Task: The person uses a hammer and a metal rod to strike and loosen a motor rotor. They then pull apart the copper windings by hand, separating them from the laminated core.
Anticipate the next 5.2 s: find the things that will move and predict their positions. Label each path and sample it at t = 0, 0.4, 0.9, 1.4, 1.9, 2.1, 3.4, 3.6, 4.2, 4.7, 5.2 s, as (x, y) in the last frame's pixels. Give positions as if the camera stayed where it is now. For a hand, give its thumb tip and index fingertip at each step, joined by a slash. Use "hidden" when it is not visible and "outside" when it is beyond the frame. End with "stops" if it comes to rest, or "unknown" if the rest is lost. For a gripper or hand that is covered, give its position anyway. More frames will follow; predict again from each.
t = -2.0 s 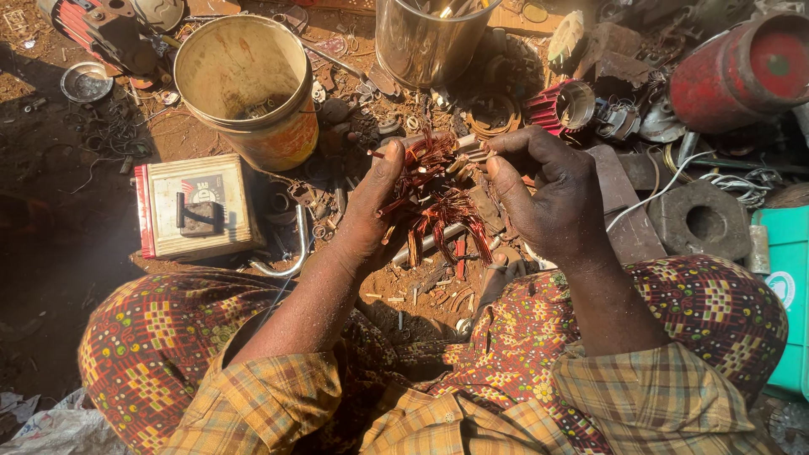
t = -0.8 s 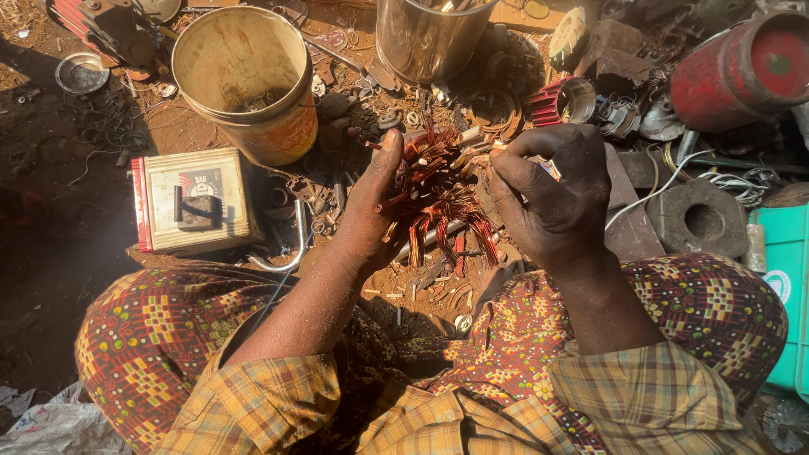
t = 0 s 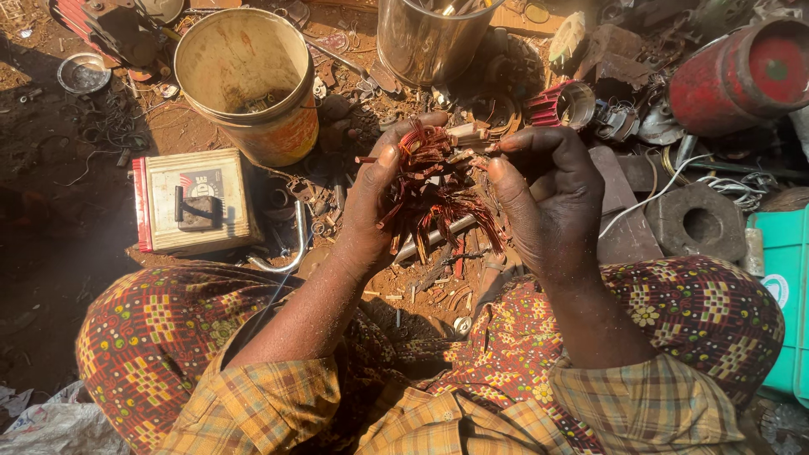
left hand: (388, 147)/(437, 120) (402, 166)/(439, 126) (406, 172)/(442, 131) (406, 170)/(442, 129) (402, 168)/(438, 130) (401, 166)/(439, 130) (384, 147)/(425, 126) (385, 147)/(424, 125) (410, 157)/(429, 132) (400, 147)/(429, 135) (400, 148)/(417, 132)
right hand: (498, 166)/(515, 148) (496, 171)/(511, 162) (496, 172)/(511, 161) (493, 169)/(508, 160) (491, 174)/(504, 169) (493, 175)/(506, 170) (477, 180)/(486, 167) (484, 169)/(499, 158) (467, 178)/(474, 150) (492, 163)/(499, 152) (490, 159)/(499, 152)

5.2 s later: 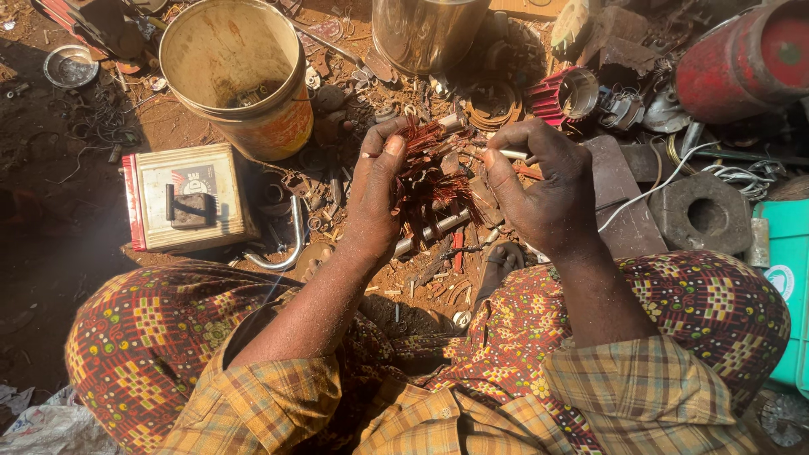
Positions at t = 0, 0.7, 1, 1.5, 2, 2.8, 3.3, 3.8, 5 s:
bundle of copper windings: (427, 172) (431, 169) (394, 175) (412, 174) (408, 175) (404, 171) (432, 173) (432, 170) (433, 186)
left hand: (394, 143)/(413, 126) (390, 144)/(405, 121) (322, 138)/(377, 122) (346, 135)/(390, 122) (346, 133)/(389, 125) (348, 132)/(384, 118) (402, 150)/(418, 126) (409, 144)/(415, 126) (390, 139)/(424, 139)
right hand: (487, 153)/(496, 145) (468, 165)/(481, 161) (462, 181)/(468, 175) (457, 184)/(455, 161) (485, 163)/(493, 148) (504, 153)/(509, 129) (469, 171)/(476, 157) (471, 167)/(475, 152) (486, 167)/(491, 151)

